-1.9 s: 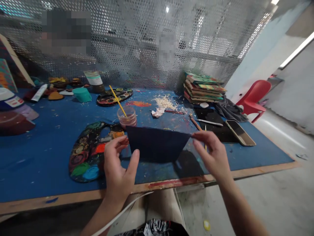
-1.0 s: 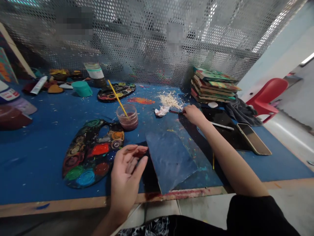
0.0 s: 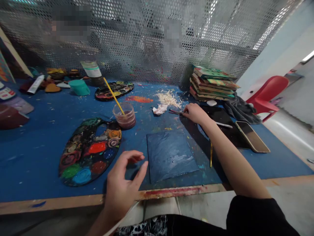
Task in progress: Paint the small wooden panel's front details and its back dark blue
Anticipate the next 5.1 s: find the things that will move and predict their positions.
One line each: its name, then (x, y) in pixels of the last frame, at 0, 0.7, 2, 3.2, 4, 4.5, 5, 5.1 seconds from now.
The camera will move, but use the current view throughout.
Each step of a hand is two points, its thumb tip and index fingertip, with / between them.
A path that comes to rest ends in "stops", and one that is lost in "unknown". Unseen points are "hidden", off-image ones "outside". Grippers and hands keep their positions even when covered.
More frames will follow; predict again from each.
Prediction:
thin red paintbrush: (178, 113) (179, 113) (159, 128) (166, 128) (171, 115) hidden hidden hidden
left hand: (144, 162)/(140, 156) (150, 174)/(149, 175) (152, 181)/(151, 177) (152, 181)/(151, 177) (143, 171)/(148, 170) (118, 165)/(129, 167) (120, 168)/(130, 173) (123, 168)/(132, 171)
right hand: (184, 113)/(185, 113) (187, 114)/(186, 116) (167, 130)/(166, 131) (163, 124)/(171, 131) (169, 113)/(166, 113) (156, 115)/(156, 111) (155, 121)/(156, 115) (156, 121)/(157, 115)

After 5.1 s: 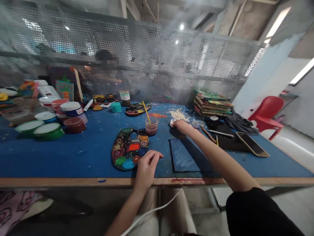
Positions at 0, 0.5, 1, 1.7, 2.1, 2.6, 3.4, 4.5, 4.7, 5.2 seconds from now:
crumpled white tissue: (172, 123) (195, 131) (185, 105) (174, 112) stops
wooden-handled carving knife: (208, 134) (208, 134) (208, 134) (208, 134) (209, 131) (207, 118) (200, 146) (202, 133) stops
yellow paintbrush: (217, 142) (217, 142) (217, 142) (217, 142) (217, 142) (217, 142) (217, 142) (217, 142) (208, 151) (213, 142)
left hand: (159, 153)/(162, 159) (162, 152)/(162, 158) (161, 153)/(162, 159) (169, 160)/(168, 164) (170, 159)/(168, 163) (172, 163)/(172, 164) (174, 176)/(177, 174) (175, 175)/(179, 172) (174, 178)/(179, 174) (175, 189)/(177, 177)
right hand: (172, 130)/(172, 126) (198, 126)/(200, 124) (191, 120)/(187, 118) (206, 125)/(210, 128) (203, 126)/(205, 125) (207, 117)/(204, 112) (189, 152)/(193, 150) (206, 139)/(209, 138) (209, 142)/(205, 139) (222, 132)/(220, 133)

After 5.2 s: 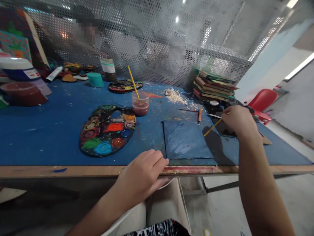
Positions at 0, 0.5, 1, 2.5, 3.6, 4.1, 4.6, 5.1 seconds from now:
yellow paintbrush: (216, 124) (255, 102) (137, 95) (212, 131) (213, 136) (233, 146) (256, 146) (233, 142)
left hand: (164, 179)/(167, 165) (164, 178)/(167, 165) (168, 179)/(165, 170) (164, 173)/(167, 164) (167, 169)/(168, 164) stops
right hand: (225, 115)/(221, 116) (229, 103)/(224, 106) (129, 112)/(129, 114) (190, 138)/(185, 136) (187, 142)/(182, 142) (201, 146)/(195, 146) (228, 147)/(222, 143) (210, 143)/(203, 141)

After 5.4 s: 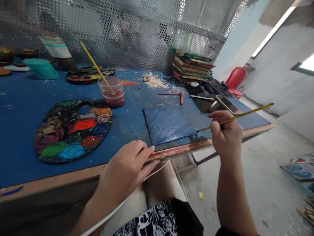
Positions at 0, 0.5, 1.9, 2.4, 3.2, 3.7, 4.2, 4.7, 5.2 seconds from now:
yellow paintbrush: (235, 117) (216, 117) (184, 117) (242, 121) (218, 143) (246, 147) (218, 140) (207, 143) (195, 158)
right hand: (215, 121)/(210, 118) (196, 124)/(191, 123) (167, 123)/(161, 124) (215, 121)/(209, 119) (188, 136)/(182, 133) (216, 133)/(211, 129) (191, 132)/(185, 128) (181, 136)/(175, 132) (170, 144)/(165, 140)

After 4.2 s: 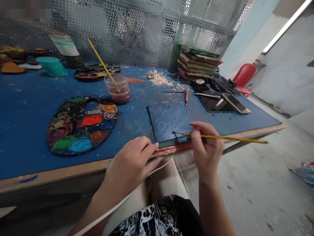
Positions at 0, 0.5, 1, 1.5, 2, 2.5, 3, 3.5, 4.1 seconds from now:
yellow paintbrush: (223, 138) (212, 141) (199, 155) (209, 155) (218, 147) (235, 148) (212, 185) (211, 182) (235, 162)
right hand: (196, 130)/(189, 125) (185, 133)/(179, 128) (174, 141)/(168, 137) (185, 137)/(182, 130) (197, 132)/(193, 125) (213, 132)/(209, 126) (190, 155)/(191, 147) (192, 155)/(193, 149) (216, 142)/(213, 137)

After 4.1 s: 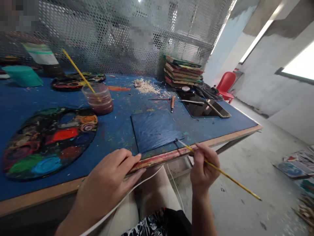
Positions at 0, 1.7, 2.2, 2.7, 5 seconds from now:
yellow paintbrush: (217, 169) hidden hidden (198, 127) (210, 128)
left hand: (139, 166)/(140, 163) (143, 174)/(141, 165) (142, 173)/(140, 162) (141, 170)/(140, 159) (135, 174)/(135, 161)

